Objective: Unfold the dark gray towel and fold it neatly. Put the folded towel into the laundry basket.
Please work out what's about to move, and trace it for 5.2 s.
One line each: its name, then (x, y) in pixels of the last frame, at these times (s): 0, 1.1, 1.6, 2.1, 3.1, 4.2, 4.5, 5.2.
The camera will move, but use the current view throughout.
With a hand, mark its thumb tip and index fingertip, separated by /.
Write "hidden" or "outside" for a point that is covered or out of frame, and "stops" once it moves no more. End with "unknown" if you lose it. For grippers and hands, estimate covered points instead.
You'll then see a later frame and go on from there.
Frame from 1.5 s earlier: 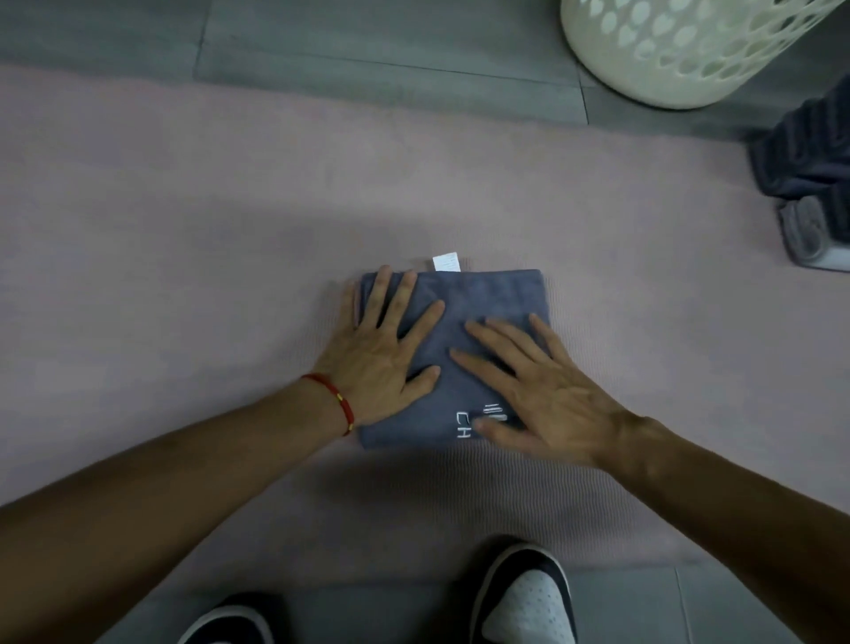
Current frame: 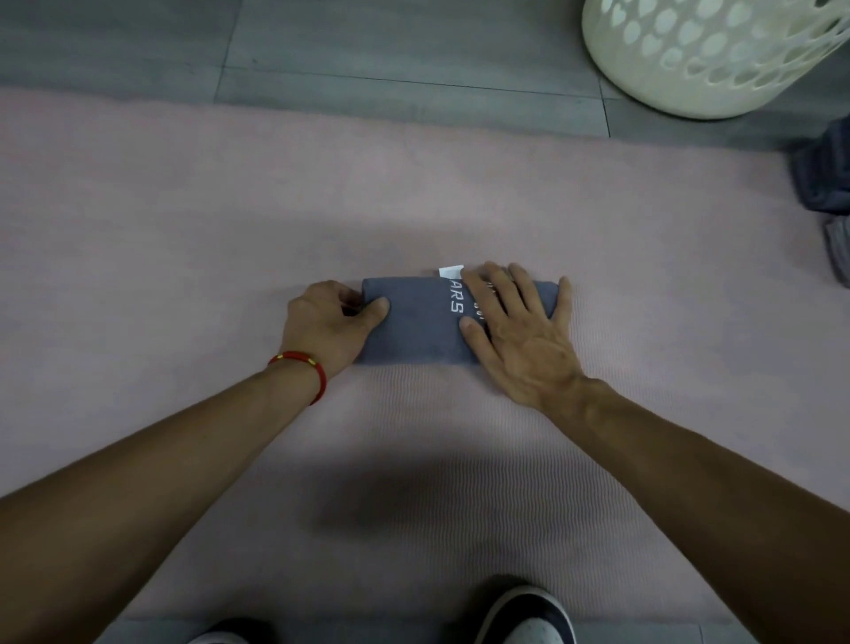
dark gray towel with white logo: (458, 320) (547, 349) outside outside outside outside outside outside
thick stack of purple-gray towels: (826, 166) (826, 166) (826, 166) (826, 166) (826, 166) (826, 166) outside outside
left hand: (383, 296)/(363, 301) (451, 320)/(447, 304) outside outside outside outside outside outside
right hand: (469, 320)/(470, 283) (646, 338)/(634, 324) outside outside outside outside outside outside

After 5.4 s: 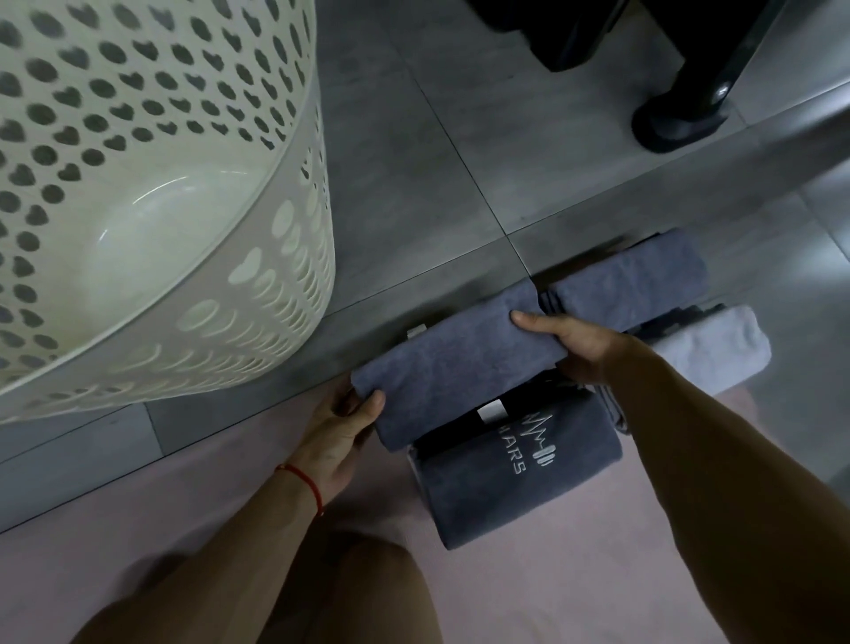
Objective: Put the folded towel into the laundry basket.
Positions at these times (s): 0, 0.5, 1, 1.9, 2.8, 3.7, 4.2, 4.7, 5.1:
thick stack of purple-gray towels: (458, 363) (451, 367) (403, 535) outside (174, 190) (179, 184) (161, 178) (146, 188) (146, 188)
left hand: (386, 392)/(388, 377) (354, 397)/(383, 387) outside/(239, 532) unknown
right hand: (506, 316)/(497, 327) (515, 326)/(512, 298) (691, 571)/(523, 370) outside (205, 134)/(240, 150) (214, 218)/(188, 171) (199, 217)/(168, 163) (57, 162)/(41, 126) (350, 398)/(344, 371)

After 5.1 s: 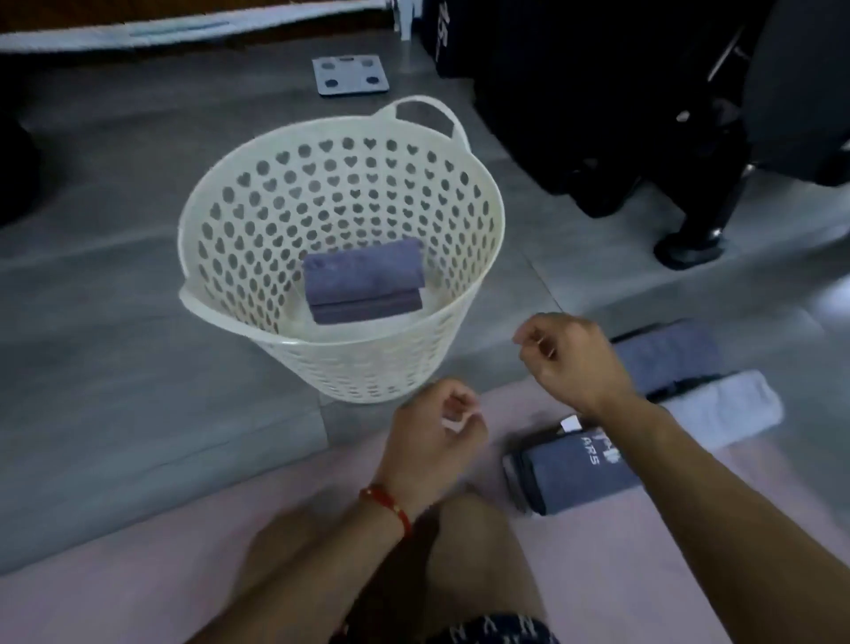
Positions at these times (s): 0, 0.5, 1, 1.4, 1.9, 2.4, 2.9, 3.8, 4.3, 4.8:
dark gray towel with white logo: (582, 467) (592, 450) (591, 452) (589, 452) (647, 322) (327, 199) (359, 261) (367, 300) (362, 307) (370, 316)
left hand: (480, 421)/(481, 408) (552, 473)/(511, 446) (554, 484)/(510, 449) (550, 476)/(504, 451) (580, 366)/(503, 311) (268, 203)/(236, 196) (323, 260)/(316, 285) (325, 309)/(310, 297) (363, 354)/(354, 314) (362, 266)/(362, 257)
right hand: (529, 347)/(518, 343) (627, 444)/(621, 414) (621, 442)/(614, 420) (618, 437)/(612, 432) (710, 299)/(697, 273) (392, 181)/(412, 171) (394, 258)/(408, 265) (404, 301)/(423, 291) (374, 329)/(379, 303) (369, 267)/(356, 255)

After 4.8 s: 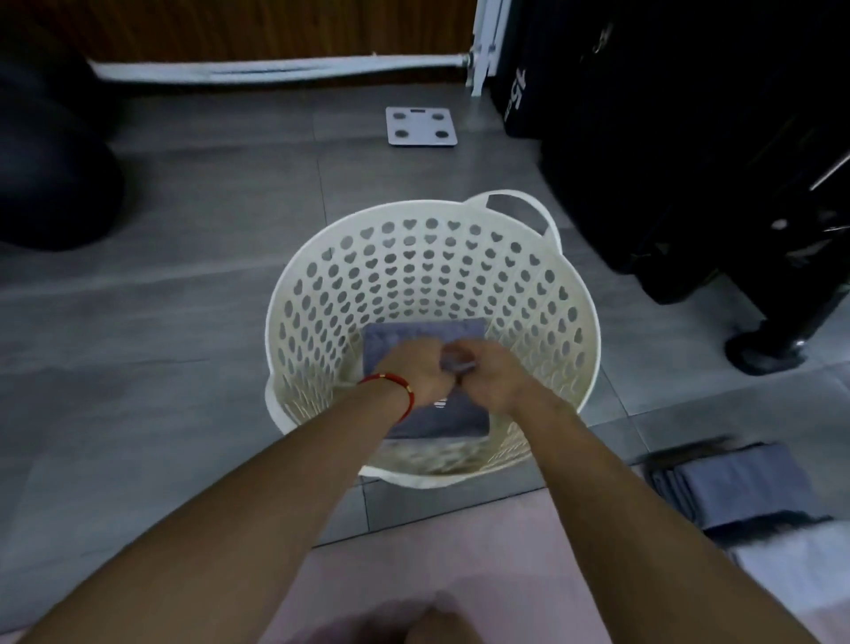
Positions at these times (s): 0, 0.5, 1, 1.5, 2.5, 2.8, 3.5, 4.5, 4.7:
stack of light gray towels: (797, 564) (797, 564) (793, 565) (785, 580) outside (437, 392) (424, 340) stops
left hand: (447, 375)/(445, 360) (738, 635)/(723, 586) (779, 586)/(716, 565) (733, 580)/(723, 571) outside (317, 456)/(315, 416) (382, 314)/(372, 317) (423, 366)/(422, 320) (421, 363)/(422, 320)
right hand: (452, 375)/(437, 356) (722, 528)/(706, 512) outside (843, 568)/(829, 565) outside/(558, 576) (538, 374)/(516, 333) (464, 312)/(481, 308) (443, 341)/(439, 309) (441, 340)/(437, 308)

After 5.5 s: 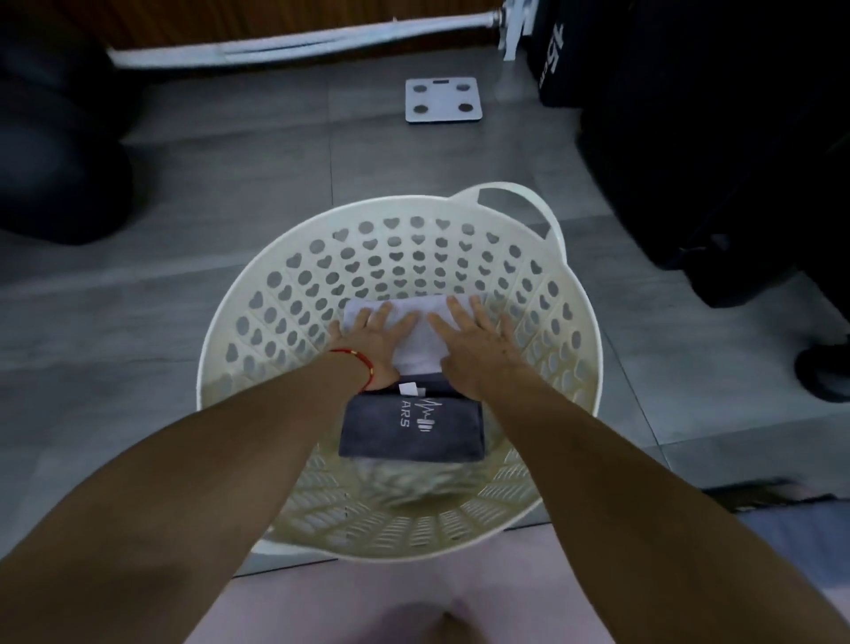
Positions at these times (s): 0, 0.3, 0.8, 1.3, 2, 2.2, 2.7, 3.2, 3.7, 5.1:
small stack of purple-gray towels: (804, 538) (804, 538) (804, 538) (779, 540) (785, 559) (778, 557) (793, 567) outside (412, 379) (412, 397)
left hand: (391, 369)/(414, 307) (480, 390)/(494, 361) outside/(747, 615) (731, 544)/(712, 539) (746, 557)/(719, 547) (731, 554)/(716, 555) (756, 571)/(712, 557) outside/(655, 557) (336, 363)/(341, 373) (375, 432)/(405, 381)
right hand: (444, 353)/(433, 307) (553, 389)/(531, 369) outside outside/(828, 521) (842, 553)/(829, 544) (835, 552)/(825, 549) (849, 556)/(840, 554) outside (474, 364)/(480, 358) (441, 429)/(424, 372)

